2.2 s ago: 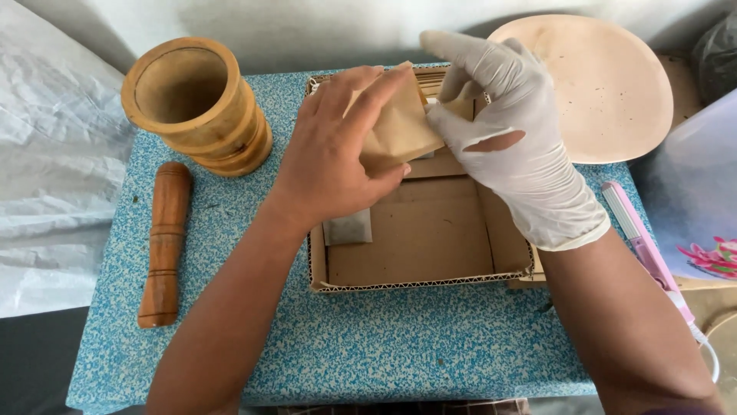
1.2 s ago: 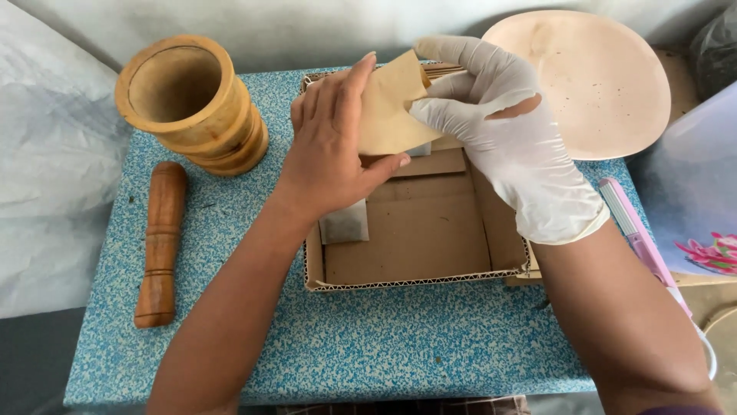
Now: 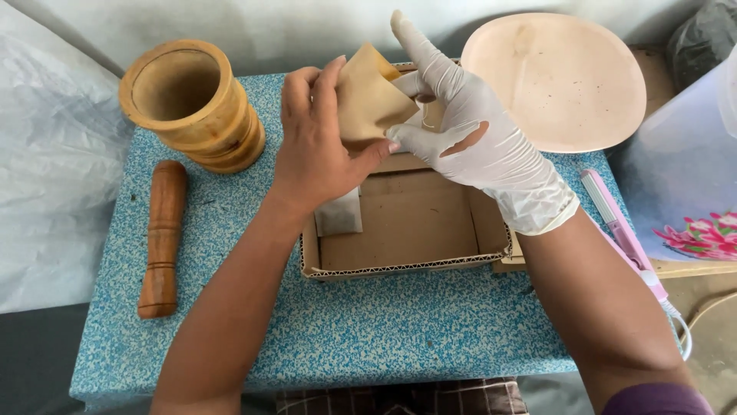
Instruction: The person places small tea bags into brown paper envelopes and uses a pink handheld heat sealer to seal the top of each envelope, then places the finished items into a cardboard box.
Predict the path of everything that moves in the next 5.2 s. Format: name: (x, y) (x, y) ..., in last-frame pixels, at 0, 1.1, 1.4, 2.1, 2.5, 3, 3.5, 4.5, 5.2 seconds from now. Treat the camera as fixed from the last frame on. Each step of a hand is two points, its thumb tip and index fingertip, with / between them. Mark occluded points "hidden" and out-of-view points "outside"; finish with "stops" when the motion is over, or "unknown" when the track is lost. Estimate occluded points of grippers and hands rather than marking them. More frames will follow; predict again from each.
white tea bag with string: (405, 141) (405, 141) (405, 141) (405, 141) (405, 141) (405, 141) (405, 141) (405, 141) (408, 123)
right hand: (393, 125)/(403, 20) (412, 114)/(422, 10) (405, 117)/(410, 28) (400, 114)/(410, 7) (390, 114)/(405, 29) (407, 93)/(416, 29) (394, 118)/(407, 28) (393, 124)/(397, 21) (419, 106)/(410, 91)

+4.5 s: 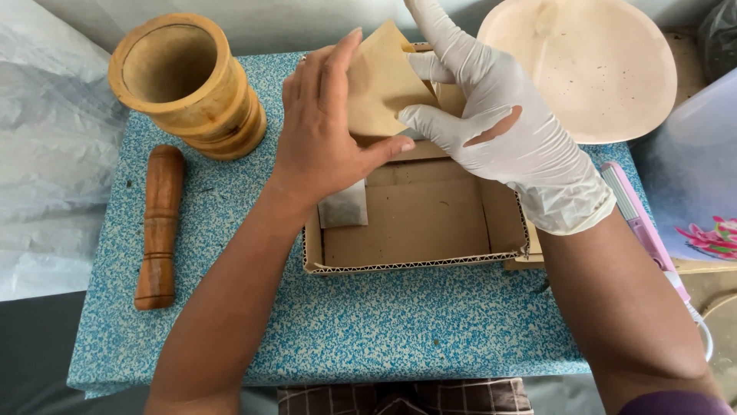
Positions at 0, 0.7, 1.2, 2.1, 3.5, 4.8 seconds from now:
brown paper envelope: (382, 85) (371, 88) (368, 89) (368, 83) (384, 105) (385, 110)
white tea bag with string: (411, 134) (420, 110) (421, 116) (413, 108) (431, 48) (422, 45)
left hand: (415, 146)/(354, 38) (406, 136)/(352, 46) (405, 138)/(345, 46) (403, 132)/(340, 39) (422, 163)/(369, 55) (420, 164)/(369, 57)
right hand: (405, 110)/outside (432, 90)/(422, 74) (440, 77)/(432, 84) (426, 85)/(413, 89) (418, 56)/(442, 4) (411, 57)/(419, 17)

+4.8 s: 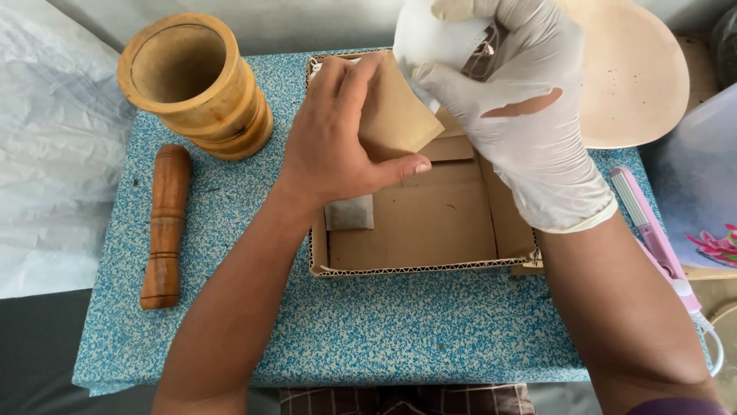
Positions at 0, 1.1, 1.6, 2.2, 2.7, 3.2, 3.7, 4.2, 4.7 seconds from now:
brown paper envelope: (395, 113) (391, 104) (391, 103) (389, 104) (386, 104) (387, 104) (387, 98) (390, 97) (388, 91)
white tea bag with string: (435, 48) (427, 58) (420, 66) (413, 72) (407, 67) hidden hidden hidden hidden
left hand: (430, 168)/(380, 59) (425, 155)/(369, 46) (421, 153)/(371, 44) (423, 152)/(370, 45) (422, 150)/(369, 43) (430, 155)/(376, 41) (427, 150)/(375, 42) (424, 149)/(371, 40) (414, 140)/(363, 39)
right hand: (424, 60)/(434, 20) (445, 67)/(449, 29) (429, 72)/(431, 30) (430, 81)/(414, 32) (423, 85)/(408, 30) (410, 109)/(401, 14) (414, 100)/(411, 25) (427, 88)/(432, 109) (450, 103)/(423, 34)

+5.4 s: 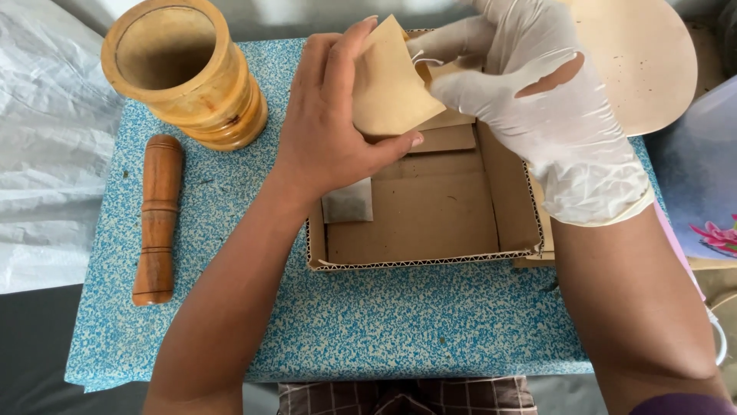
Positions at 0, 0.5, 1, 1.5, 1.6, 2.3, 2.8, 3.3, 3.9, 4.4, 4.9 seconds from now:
brown paper envelope: (390, 83) (382, 75) (382, 81) (393, 75) (394, 77) (393, 81) (393, 80) (401, 77) (408, 77) (405, 78) (400, 72)
left hand: (422, 139)/(370, 26) (421, 130)/(350, 19) (428, 141)/(364, 38) (412, 141)/(368, 22) (407, 135)/(369, 26) (421, 146)/(369, 25) (420, 147)/(368, 24) (417, 134)/(382, 24) (409, 138)/(382, 39) (419, 147)/(382, 37) (419, 133)/(370, 28)
right hand: (453, 79)/(461, 50) (484, 68)/(503, 64) (422, 68)/(424, 52) (439, 71)/(431, 72) (430, 72)/(440, 40) (421, 71)/(404, 58) (418, 74)/(401, 55) (429, 81)/(446, 64) (429, 82)/(432, 20) (422, 84)/(425, 31) (419, 70)/(419, 65)

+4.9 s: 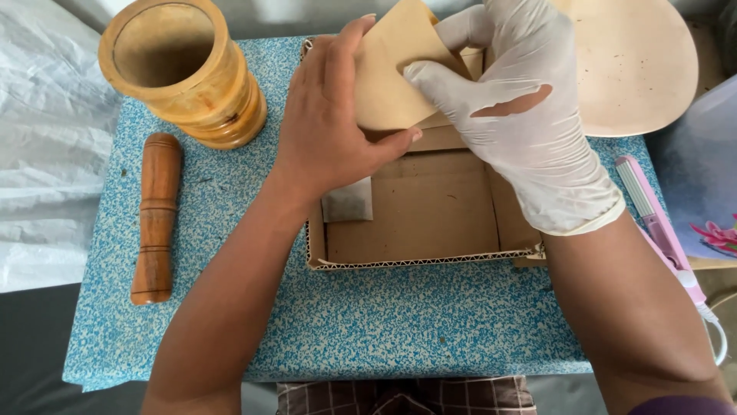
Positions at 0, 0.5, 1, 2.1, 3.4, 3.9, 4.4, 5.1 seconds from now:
brown paper envelope: (398, 69) (391, 62) (389, 64) (406, 132) (415, 107) stops
pink handheld heat sealer: (658, 225) (658, 225) (658, 225) hidden hidden hidden hidden (728, 231)
left hand: (418, 131)/(368, 24) (418, 127)/(354, 21) (428, 138)/(341, 21) (389, 102)/(381, 108) (398, 102)/(379, 57) (469, 152)/(456, 46) (631, 205)/(645, 98) (622, 210)/(615, 208)
right hand: (418, 67)/(418, 62) (431, 48)/(430, 46) (444, 53)/(451, 56) (447, 103)/(419, 54) (446, 106)/(434, 33) (482, 142)/(465, 70) (648, 173)/(675, 95) (641, 245)/(668, 194)

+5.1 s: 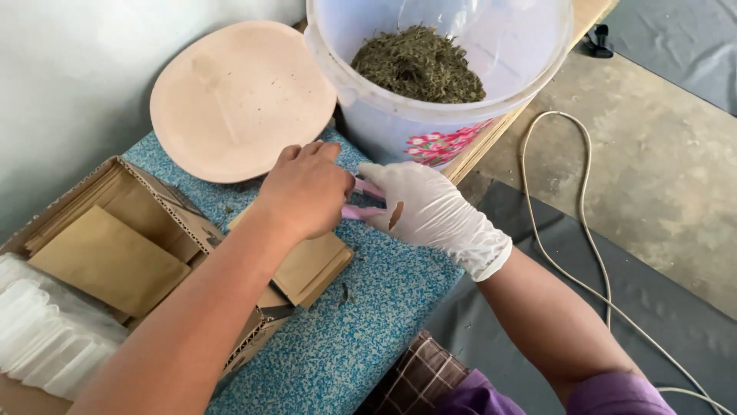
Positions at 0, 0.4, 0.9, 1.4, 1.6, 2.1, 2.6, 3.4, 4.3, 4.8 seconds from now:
brown paper envelope: (109, 261) (109, 261) (109, 261) (109, 261) (119, 275) (65, 304) (81, 311) (82, 311) (72, 303) (81, 308)
pink handheld heat sealer: (364, 198) (365, 180) (181, 159) (39, 244) (41, 234) (29, 253) (59, 255) (74, 263) (41, 247) (67, 260)
left hand: (343, 202)/(345, 198) (333, 200)/(343, 178) (105, 235)/(44, 193) (107, 279)/(23, 273) (87, 277)/(39, 279) (22, 320)/(5, 323) (38, 322)/outside (48, 308)/outside (45, 312)/outside (54, 311)/outside
right hand: (363, 223)/(356, 170) (367, 202)/(361, 149) (211, 183)/(162, 131) (75, 246)/(28, 233) (84, 233)/(56, 224) (65, 264)/outside (81, 275)/(25, 234) (93, 272)/(55, 255) (66, 260)/(24, 234) (89, 269)/(48, 248)

